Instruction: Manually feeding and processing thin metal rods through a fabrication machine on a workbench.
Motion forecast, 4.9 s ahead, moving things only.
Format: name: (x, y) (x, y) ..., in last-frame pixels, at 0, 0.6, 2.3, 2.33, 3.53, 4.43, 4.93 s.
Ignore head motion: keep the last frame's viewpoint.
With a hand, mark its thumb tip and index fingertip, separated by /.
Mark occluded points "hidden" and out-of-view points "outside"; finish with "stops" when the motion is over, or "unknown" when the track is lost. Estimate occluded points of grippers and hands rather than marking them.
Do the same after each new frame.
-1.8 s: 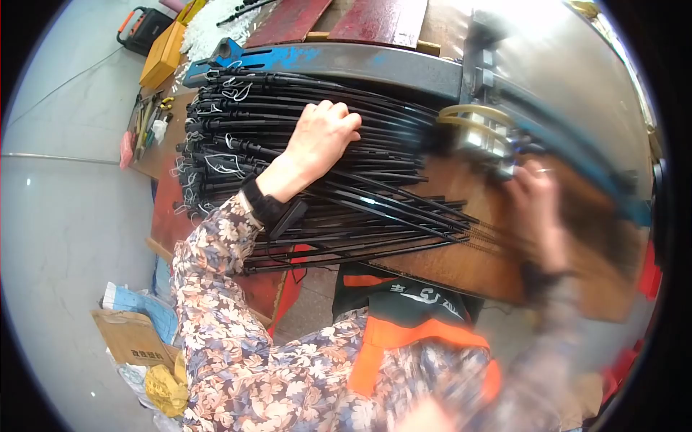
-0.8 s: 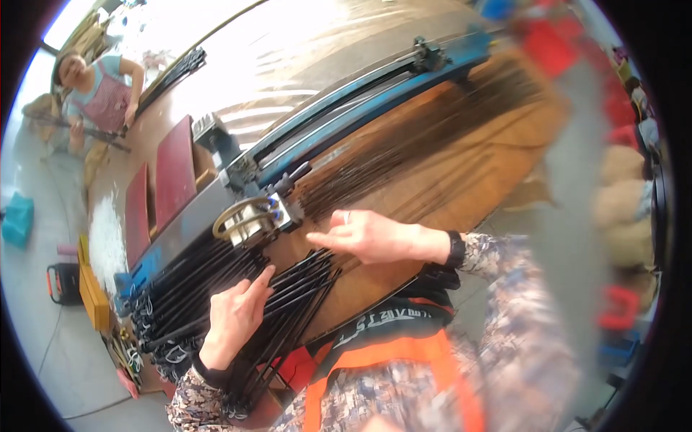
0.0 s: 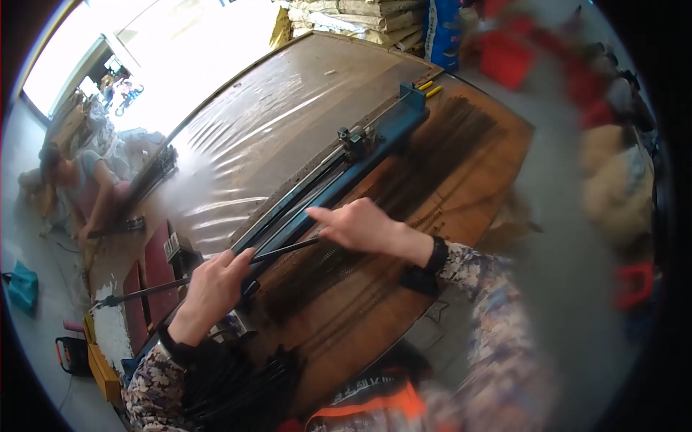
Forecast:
black umbrella shaft with spring: (205, 276) (184, 315) (147, 358) (148, 353) (164, 328) (168, 319) (119, 288)
left hand: (244, 269)/(251, 249) (229, 299)/(240, 277) (150, 346)/(146, 338) (159, 335)/(155, 328) (199, 292)/(195, 298) (188, 302)/(182, 309) (200, 348)/(195, 350)
right hand: (322, 239)/(309, 213) (294, 251)/(276, 233) (283, 195)/(284, 198) (298, 183)/(298, 185) (314, 212)/(296, 203) (303, 307)/(290, 289) (303, 298)/(296, 297)

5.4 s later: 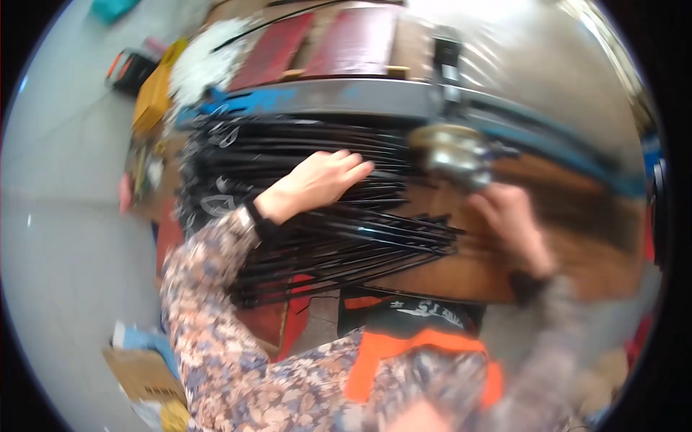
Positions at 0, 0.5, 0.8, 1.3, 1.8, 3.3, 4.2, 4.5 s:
black umbrella shaft with spring: hidden (404, 202) (415, 208) (427, 113) (400, 88) (224, 95) (293, 76) (314, 73)
left hand: (356, 180)/(366, 170) (393, 212)/(418, 197) (402, 216)/(430, 204) (457, 138)/(479, 136) (438, 123)/(469, 121) (249, 88)/(249, 75) (406, 86)/(392, 89) (396, 85)/(383, 85)
right hand: (478, 201)/(479, 197) (477, 224)/(475, 210) (476, 229)/(478, 210) (530, 203)/(548, 178) (519, 167)/(534, 146) (427, 79)/(429, 79) (580, 160)/(580, 158) (521, 171)/(523, 155)

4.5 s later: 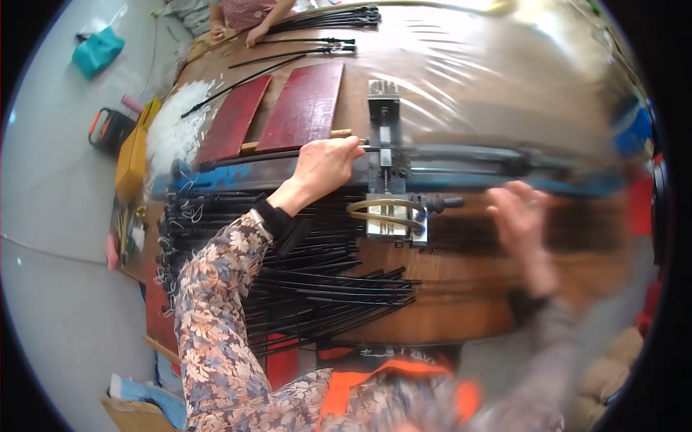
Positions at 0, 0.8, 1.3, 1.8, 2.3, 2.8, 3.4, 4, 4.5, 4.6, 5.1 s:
black umbrella shaft with spring: (281, 156) (290, 150) (249, 146) (229, 66) stops
black umbrella shaft with spring: hidden hidden hidden hidden (326, 266) (359, 276) (364, 222) (453, 192) (384, 196) (362, 179) (278, 203)
left hand: (362, 151)/(350, 153) (362, 152)/(353, 146) (304, 163)/(301, 159) (308, 215)/(310, 211) (355, 274)/(374, 256) (359, 275)/(385, 260) (412, 247)/(427, 237) (451, 198)/(466, 193) (425, 204)/(446, 196) (405, 198)/(428, 187) (326, 200)/(342, 191)
right hand: (496, 205)/(496, 190) (456, 248)/(457, 236) (460, 241)/(462, 239) (443, 263)/(447, 260) (434, 272)/(430, 256) (432, 276)/(439, 252) (470, 253)/(479, 231) (522, 220)/(534, 201) (498, 225)/(508, 202) (496, 223)/(501, 203) (451, 218)/(458, 189)

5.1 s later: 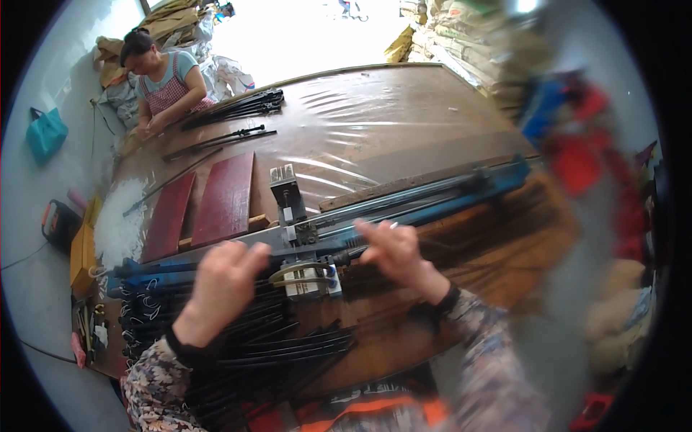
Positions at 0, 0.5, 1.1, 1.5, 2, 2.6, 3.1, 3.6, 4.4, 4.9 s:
black umbrella shaft with spring: (211, 267) (86, 247) (107, 319) (152, 285) (168, 264) (168, 237) (161, 220) (144, 151) stops
left hand: (250, 261)/(259, 250) (75, 262)/(77, 256) (97, 330)/(91, 317) (188, 277)/(189, 270) (249, 259)/(241, 259) (222, 208)/(210, 218) (193, 208)/(182, 215) outside outside (55, 362)/(43, 341)
right hand: (362, 250)/(358, 224) (292, 190)/(288, 192) (254, 253)/(254, 248) (445, 192)/(444, 191) (464, 185)/(463, 182) (497, 253)/(492, 222) (433, 259)/(432, 241) (430, 410)/(423, 415) (481, 344)/(489, 329) (242, 248)/(251, 240)

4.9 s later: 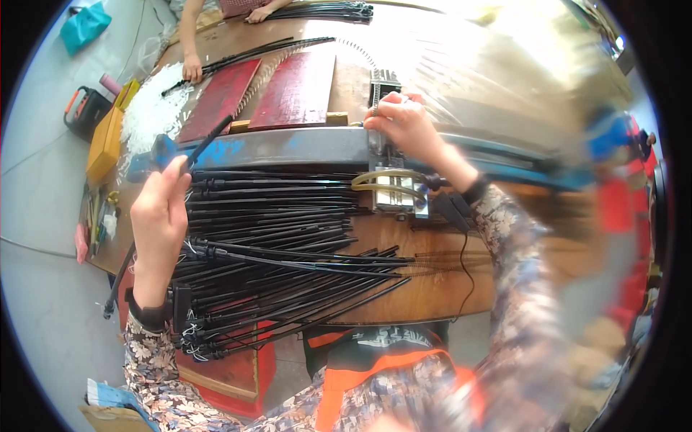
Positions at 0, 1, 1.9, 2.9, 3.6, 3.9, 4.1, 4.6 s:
black umbrella shaft with spring: (168, 186) (241, 136) (303, 130) (318, 78) hidden hidden hidden hidden
black umbrella shaft with spring: hidden hidden hidden (348, 245) (187, 130) (170, 189) (184, 184) (258, 126)
left hand: (183, 174)/(183, 153) (363, 133)/(358, 137) (355, 136)/(345, 137) (343, 246)/(365, 231) (199, 135)/(202, 112) (181, 183)/(180, 162) (202, 172)/(202, 152) (353, 132)/(354, 128)
right hand: (367, 123)/(369, 121) (519, 151)/(521, 152) (440, 199)/(438, 187) (411, 244)/(417, 231) (421, 138)/(414, 129) (367, 122)/(367, 119) (358, 132)/(359, 129) (521, 154)/(522, 154)

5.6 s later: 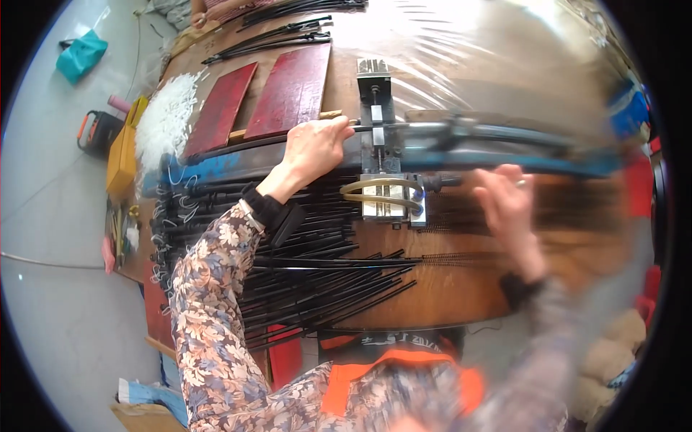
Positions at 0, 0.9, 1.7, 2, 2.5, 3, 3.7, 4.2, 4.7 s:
black umbrella shaft with spring: (276, 139) (254, 123) hidden hidden hidden hidden hidden hidden hidden
black umbrella shaft with spring: (297, 262) (316, 259) (177, 157) (164, 201) (185, 187) (233, 147) (283, 138) (287, 125) (288, 96)
left hand: (351, 131)/(341, 133) (349, 268)/(350, 259) (192, 157)/(197, 132) (174, 193)/(172, 171) (219, 167)/(223, 149) (351, 131)/(348, 130) (353, 131)/(341, 133) (349, 117)/(339, 115) (345, 260)/(364, 241)
right hand: (480, 188)/(480, 173) (438, 264)/(432, 256) (474, 156)/(470, 147) (363, 112)/(363, 109) (473, 112)/(470, 112) (551, 135)/(553, 135) (479, 197)/(481, 179) (452, 235)/(461, 228) (447, 258)/(451, 246)

